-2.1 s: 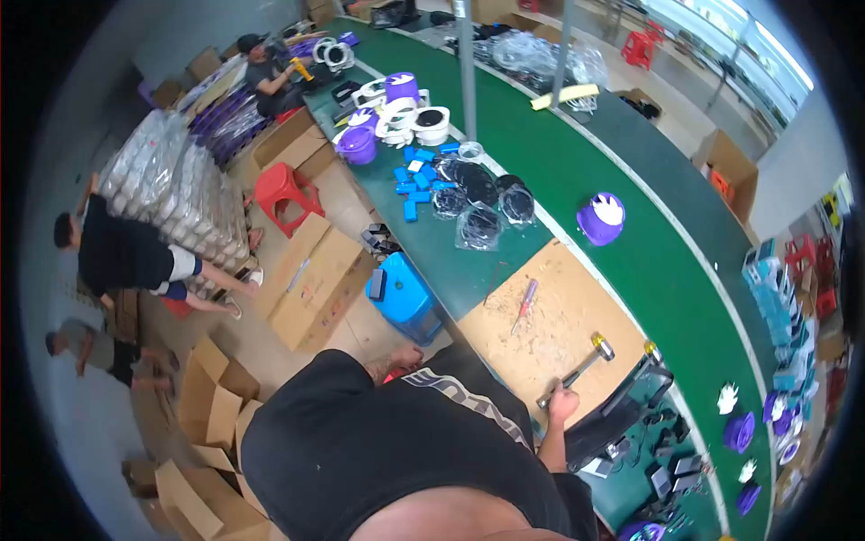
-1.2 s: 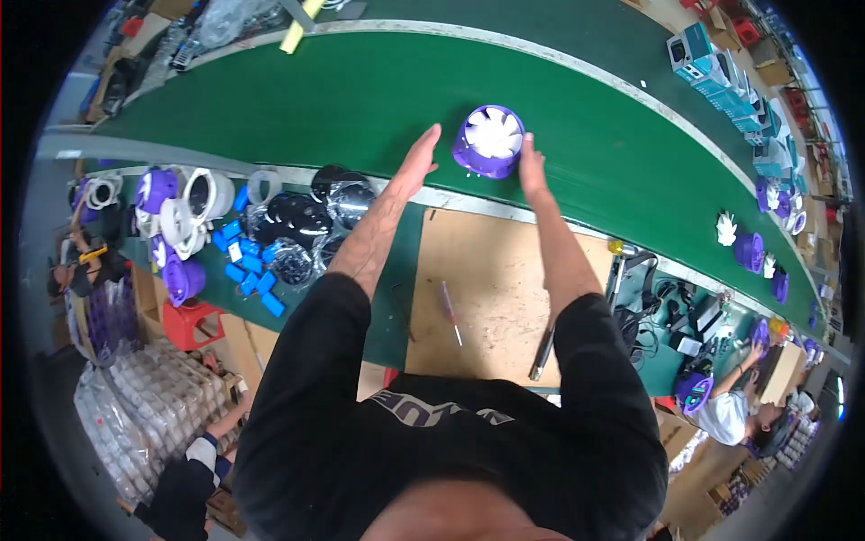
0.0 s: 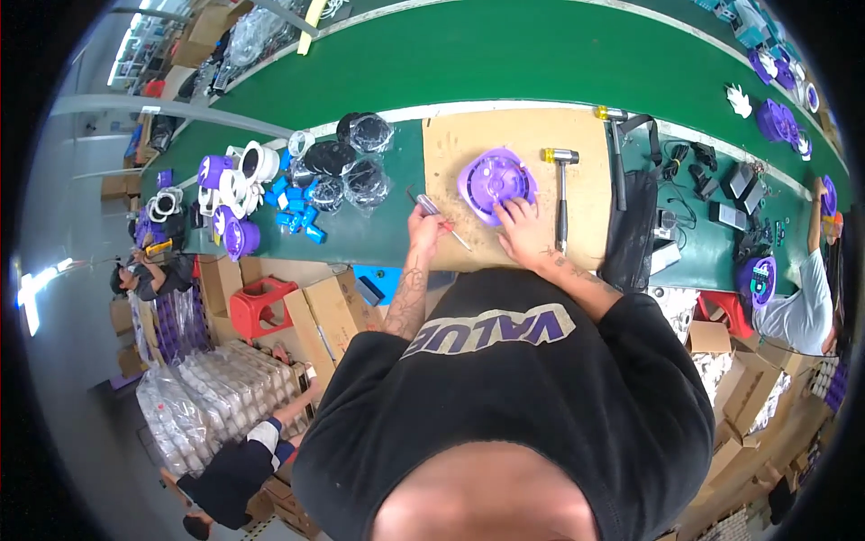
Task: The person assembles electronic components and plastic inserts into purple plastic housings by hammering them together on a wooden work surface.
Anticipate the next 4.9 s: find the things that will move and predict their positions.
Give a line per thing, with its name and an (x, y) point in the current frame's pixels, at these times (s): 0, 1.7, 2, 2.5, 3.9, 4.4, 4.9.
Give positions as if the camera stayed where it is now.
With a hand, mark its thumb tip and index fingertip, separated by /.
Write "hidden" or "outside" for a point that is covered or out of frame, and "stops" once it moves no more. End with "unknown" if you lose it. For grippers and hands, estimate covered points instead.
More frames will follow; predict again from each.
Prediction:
purple plastic housing: (496, 185) (492, 166) stops
mallet with yellow and black head: (561, 196) (567, 199) (554, 173) (550, 165) (525, 157) (520, 174) (575, 175)
red-handled screwdriver: (439, 219) (475, 149) (487, 161) (489, 161) (485, 154) (493, 157) (411, 176)
left hand: (443, 218)/(434, 201) (489, 153)/(486, 142) (498, 163)/(497, 152) (498, 166)/(494, 153) (491, 166)/(489, 157) (497, 168)/(493, 156) (408, 167)/(416, 172)
right hand: (503, 236)/(497, 205) (560, 211)/(560, 218) (567, 209)/(574, 214) (558, 214)/(575, 215) (547, 214)/(565, 213) (543, 215)/(559, 216) (580, 205)/(591, 204)

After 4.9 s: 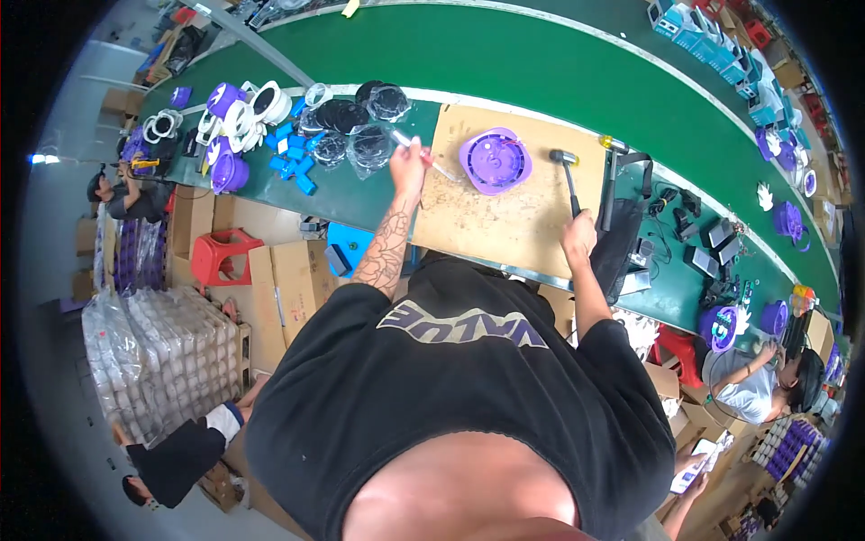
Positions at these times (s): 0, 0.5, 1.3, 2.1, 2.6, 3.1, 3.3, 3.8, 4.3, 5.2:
purple plastic housing: (496, 161) (497, 159) (513, 173) (526, 170) (501, 155) (498, 155) (509, 161) (509, 160) (503, 156) (507, 90)
white plastic fan blade: hidden hidden (493, 192) (482, 176) (442, 200) (411, 207) (419, 202) (426, 191) (436, 192) (425, 197)
red-handled screwdriver: (419, 151) (451, 148) stops
left hand: (422, 140)/(427, 147) (469, 200)/(460, 172) (499, 176)/(500, 154) (484, 169)/(480, 147) (431, 183)/(435, 170) (404, 189)/(412, 178) (410, 184)/(420, 174) (420, 173)/(428, 166) (433, 176)/(439, 170) (420, 180)/(428, 177)
right hand: (570, 214)/(580, 216) (482, 192)/(497, 165) (517, 184)/(525, 179) (529, 181)/(534, 176) (491, 185)/(503, 160) (514, 165)/(534, 164) (523, 174)/(535, 176) (528, 170)/(540, 172) (515, 170)/(519, 170) (520, 105)/(522, 111)

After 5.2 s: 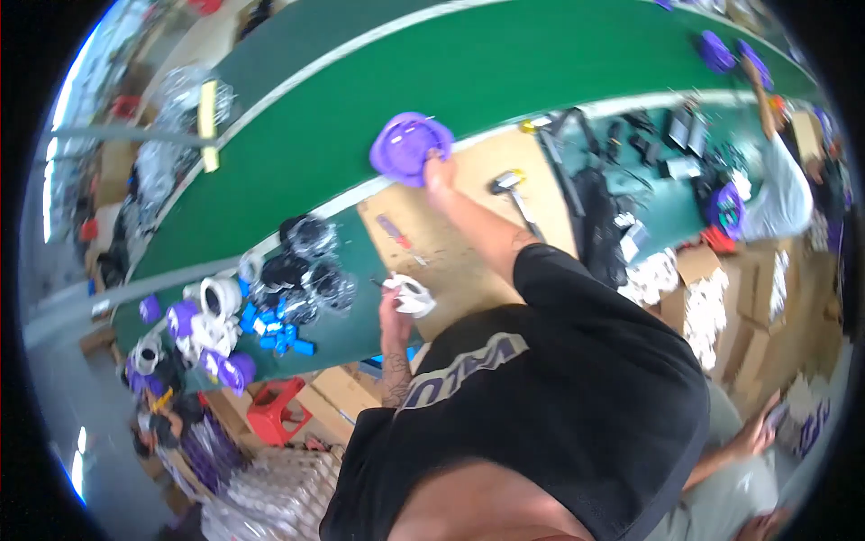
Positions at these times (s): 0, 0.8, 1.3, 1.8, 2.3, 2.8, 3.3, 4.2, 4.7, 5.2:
purple plastic housing: (411, 149) (588, 311) stops
white plastic fan blade: (411, 296) (305, 226) (453, 235) stops
mallet with yellow and black head: (518, 204) (518, 204) (518, 204) (518, 225) stops
left hand: (396, 288)/(400, 276) (315, 193)/(339, 183) (447, 236)/(460, 249) (443, 291)/(451, 296) (440, 292)/(448, 297) (436, 290)/(445, 295) (437, 291)/(446, 295) (434, 298)/(444, 306) stops
right hand: (432, 148)/(437, 149) (517, 245)/(513, 251) (523, 246)/(524, 250) (525, 259)/(527, 264) (517, 259)/(518, 270) stops

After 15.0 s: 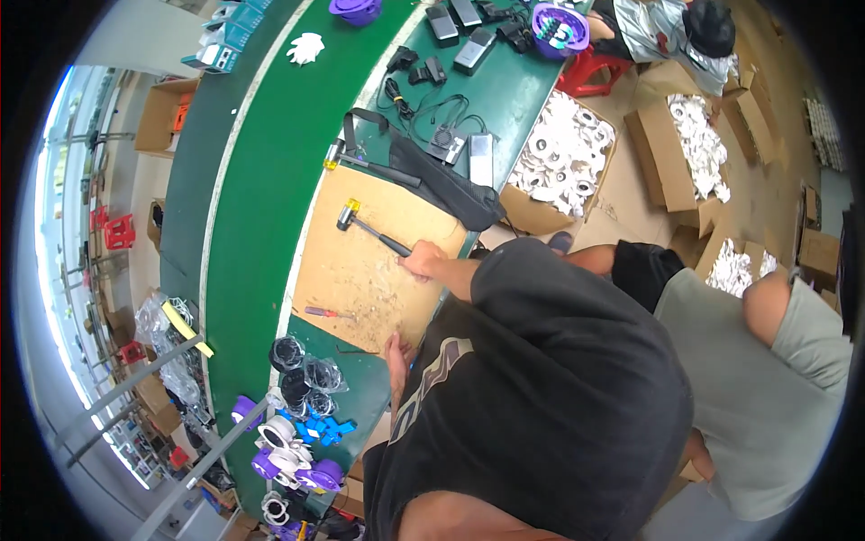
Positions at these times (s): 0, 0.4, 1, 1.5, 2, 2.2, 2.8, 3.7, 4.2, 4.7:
left hand: (395, 333)/(398, 333) (393, 326)/(401, 334) (391, 331)/(397, 330) (390, 337)/(398, 332) (400, 335)/(410, 334) (397, 321)/(408, 321) (396, 333)/(403, 332) (387, 340)/(399, 338) (403, 346)/(414, 345) unknown

